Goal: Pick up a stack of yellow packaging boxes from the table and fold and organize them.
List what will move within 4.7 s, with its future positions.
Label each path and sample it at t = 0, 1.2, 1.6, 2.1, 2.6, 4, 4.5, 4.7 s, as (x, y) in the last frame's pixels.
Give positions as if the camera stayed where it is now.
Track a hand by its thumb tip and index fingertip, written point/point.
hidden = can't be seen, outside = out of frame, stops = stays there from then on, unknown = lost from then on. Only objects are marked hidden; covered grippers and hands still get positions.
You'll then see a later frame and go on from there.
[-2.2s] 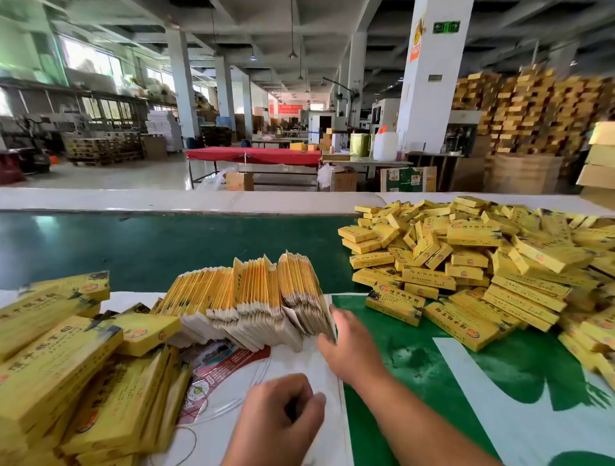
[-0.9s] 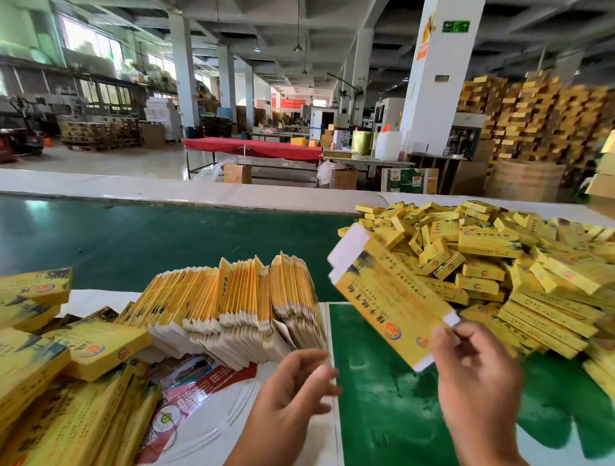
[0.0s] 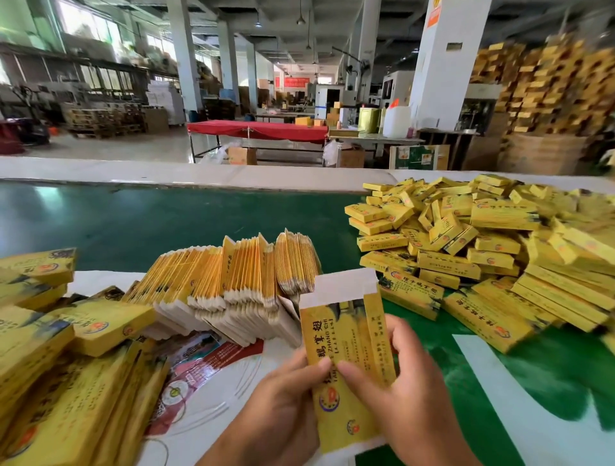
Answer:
yellow packaging box: (348, 360) (343, 405) (330, 377) (339, 382) (349, 393) (363, 432) (347, 428) (352, 442)
left hand: (350, 379)/(367, 348) (368, 395)/(386, 390) (362, 380)/(360, 354) (315, 337)/(339, 356) (332, 350)/(351, 357) (352, 384)/(340, 369) (342, 370)/(331, 325) (340, 369)/(336, 355)
right hand: (341, 369)/(358, 318) (359, 358)/(354, 367) (344, 357)/(333, 345) (358, 355)/(351, 376) (369, 345)/(359, 374) (373, 351)/(376, 370) (362, 357)/(355, 332) (361, 355)/(354, 349)

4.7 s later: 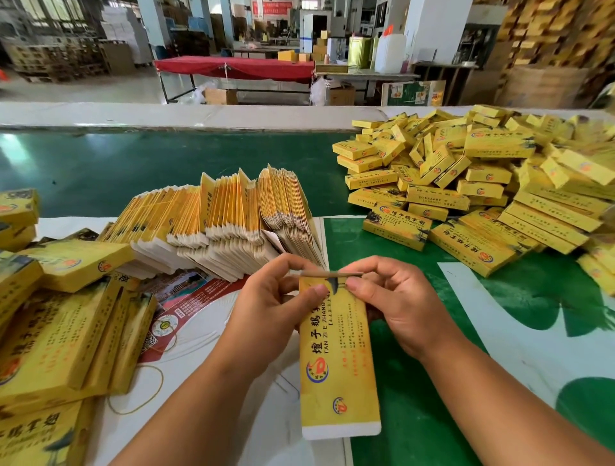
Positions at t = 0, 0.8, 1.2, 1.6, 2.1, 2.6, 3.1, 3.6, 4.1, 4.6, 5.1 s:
yellow packaging box: (337, 354) (321, 343) (325, 307) (332, 307) (313, 302) (376, 302) (325, 285) (319, 290) (321, 295) (320, 301) (320, 302)
left hand: (325, 291)/(321, 279) (323, 278)/(311, 268) (358, 336)/(318, 291) (358, 344)/(325, 285) (349, 325)/(311, 272) (349, 312)/(352, 274) (310, 282)/(308, 247) (312, 283)/(307, 272) (313, 278)/(309, 248) (306, 277)/(311, 268) (312, 277)/(310, 255)
right hand: (347, 279)/(340, 273) (345, 281)/(344, 281) (334, 280)/(334, 287) (341, 277)/(339, 284) (328, 294)/(313, 270) (360, 289)/(351, 295) (349, 287)/(353, 265) (344, 287)/(342, 249) (339, 278)/(356, 252) (346, 285)/(341, 260) (344, 277)/(346, 271)

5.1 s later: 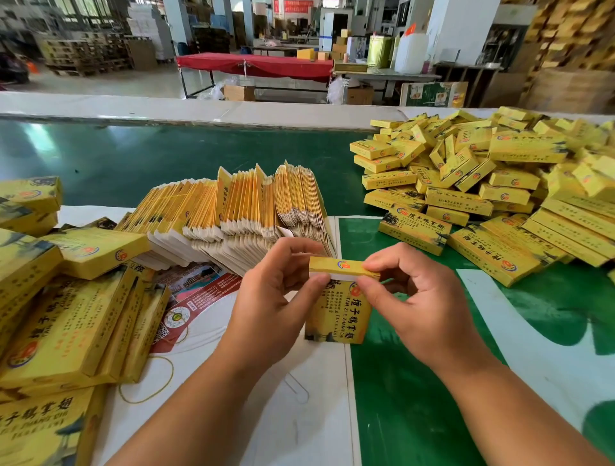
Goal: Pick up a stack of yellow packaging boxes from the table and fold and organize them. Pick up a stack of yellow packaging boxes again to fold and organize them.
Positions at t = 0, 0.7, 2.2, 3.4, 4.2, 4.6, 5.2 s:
yellow packaging box: (339, 303) (351, 292) (511, 317) (539, 324) stops
yellow packaging box: hidden hidden hidden (324, 229) (351, 217) (328, 255) (332, 320)
left hand: (328, 276)/(326, 254) (383, 334)/(345, 263) (368, 311)/(354, 282) (322, 281)/(321, 282) (317, 279)/(318, 286) (253, 231)/(333, 241) (330, 283)/(384, 297)
right hand: (360, 278)/(363, 272) (370, 262)/(376, 279) (545, 285)/(540, 292) (327, 254)/(330, 260) (376, 236)/(392, 259) (357, 280)/(347, 263) (362, 278)/(381, 223)

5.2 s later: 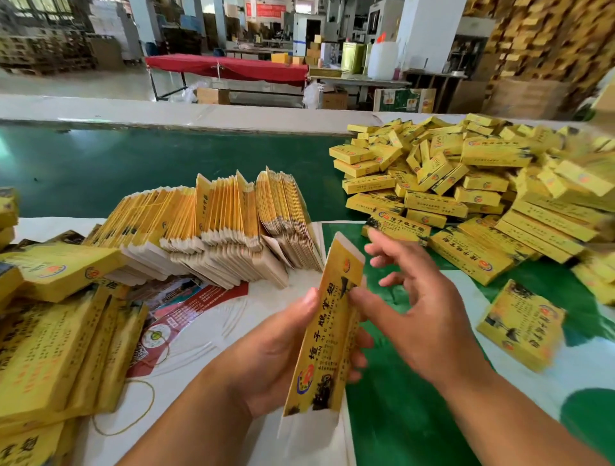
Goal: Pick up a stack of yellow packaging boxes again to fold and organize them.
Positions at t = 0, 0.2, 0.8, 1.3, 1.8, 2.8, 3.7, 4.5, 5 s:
yellow packaging box: (327, 331) (342, 365) (334, 344) (329, 371) (333, 365) (339, 344) (341, 333) (355, 352) (340, 352)
left hand: (324, 294)/(375, 305) (360, 338)/(365, 317) (335, 300)/(349, 290) (346, 365)/(380, 335) (365, 332)/(374, 314) (310, 277)/(342, 304) (332, 290)/(347, 280) (350, 313)/(336, 293) (339, 301)/(314, 241)
right hand: (354, 286)/(369, 230) (376, 275)/(351, 252) (346, 311)/(335, 261) (342, 332)/(338, 303) (358, 302)/(359, 292) (349, 281)/(350, 317) (355, 290)/(353, 255) (365, 279)/(370, 306) (353, 298)/(357, 245)

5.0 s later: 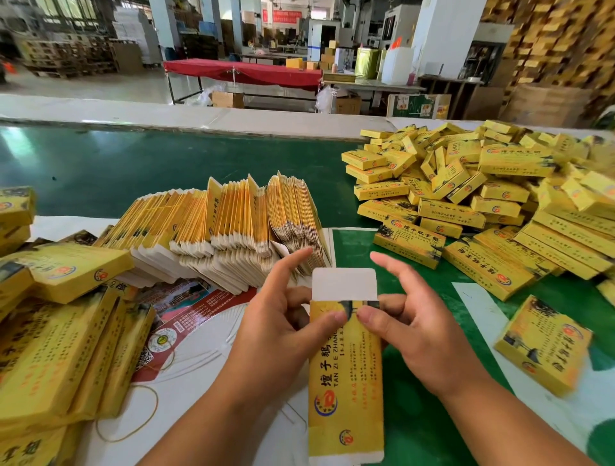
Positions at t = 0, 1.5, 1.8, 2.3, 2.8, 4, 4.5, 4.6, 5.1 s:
yellow packaging box: (346, 370) (344, 326) (350, 321) (342, 314) (364, 319) (342, 321) (340, 323) (341, 325) (342, 330)
left hand: (347, 316)/(323, 251) (397, 367)/(337, 308) (375, 365)/(344, 296) (367, 354)/(323, 276) (388, 375)/(369, 269) (340, 308)/(330, 298) (328, 299)/(319, 241) (325, 298)/(330, 266) (332, 300)/(331, 289)
right hand: (361, 313)/(367, 256) (355, 301)/(363, 313) (369, 288)/(374, 311) (367, 294)/(354, 299) (396, 278)/(392, 278) (364, 304)/(362, 293) (359, 306)/(371, 246) (366, 308)/(365, 266) (365, 302)/(362, 291)

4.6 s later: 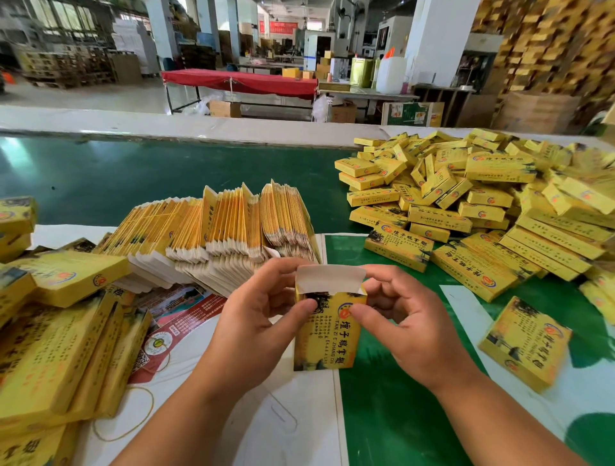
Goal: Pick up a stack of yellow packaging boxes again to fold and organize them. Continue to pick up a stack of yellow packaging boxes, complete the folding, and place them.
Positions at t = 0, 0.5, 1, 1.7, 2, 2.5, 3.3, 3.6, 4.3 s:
yellow packaging box: (328, 325) (328, 329) (326, 317) (334, 323) (322, 318) (338, 324) (529, 323) (533, 325) (533, 325)
left hand: (314, 299)/(318, 269) (320, 301)/(320, 291) (370, 353)/(324, 274) (365, 362)/(331, 283) (354, 345)/(318, 269) (316, 298)/(326, 280) (346, 340)/(350, 331) (343, 334)/(346, 330) (319, 306)/(321, 312)
right hand: (353, 309)/(351, 269) (351, 303)/(348, 292) (339, 301)/(349, 304) (351, 299)/(344, 303) (331, 309)/(329, 287) (356, 302)/(350, 290) (559, 303)/(560, 304) (545, 269)/(543, 273) (333, 262)/(339, 280)

